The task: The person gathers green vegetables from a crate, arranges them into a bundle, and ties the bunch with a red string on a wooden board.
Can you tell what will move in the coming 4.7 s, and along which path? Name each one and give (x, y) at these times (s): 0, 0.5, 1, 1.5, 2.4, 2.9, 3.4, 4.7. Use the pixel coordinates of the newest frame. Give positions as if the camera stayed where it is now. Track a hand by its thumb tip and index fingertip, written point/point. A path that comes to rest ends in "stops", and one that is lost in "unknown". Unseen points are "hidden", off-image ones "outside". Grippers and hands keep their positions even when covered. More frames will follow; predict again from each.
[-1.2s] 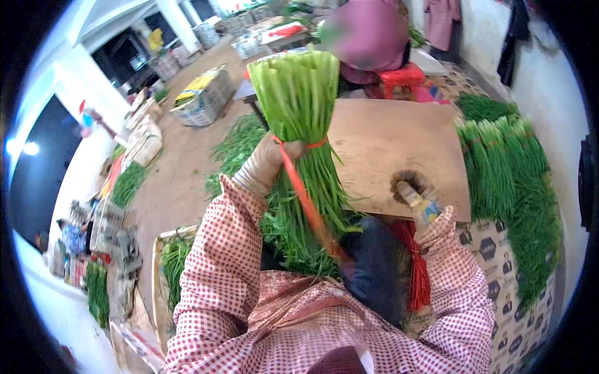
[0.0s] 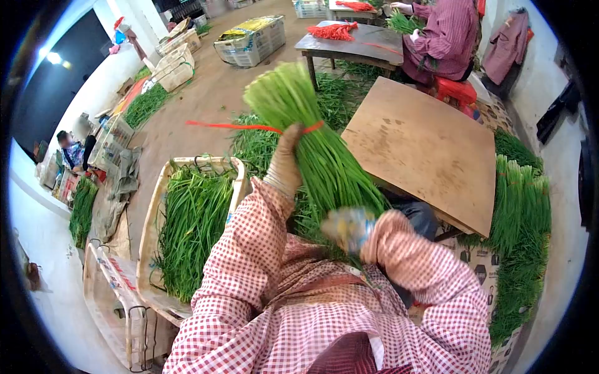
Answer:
green vegetable bundle tied with red string: (314, 150) (317, 157) (303, 152) (363, 121) (403, 215) (403, 199) (433, 154) (508, 203)
left hand: (298, 127)/(316, 122) (300, 148)/(320, 131) (286, 134)/(285, 120) (396, 154)/(393, 113) (406, 210)/(416, 204) (415, 204)/(417, 189) (503, 153)/(505, 158) (457, 224)/(480, 213)
right hand: (339, 233)/(329, 226) (348, 185)/(352, 182) (356, 266)/(358, 249) (416, 147)/(431, 116) (430, 239)/(428, 220) (464, 216)/(466, 199) (459, 248)/(497, 198) (446, 318)/(448, 322)

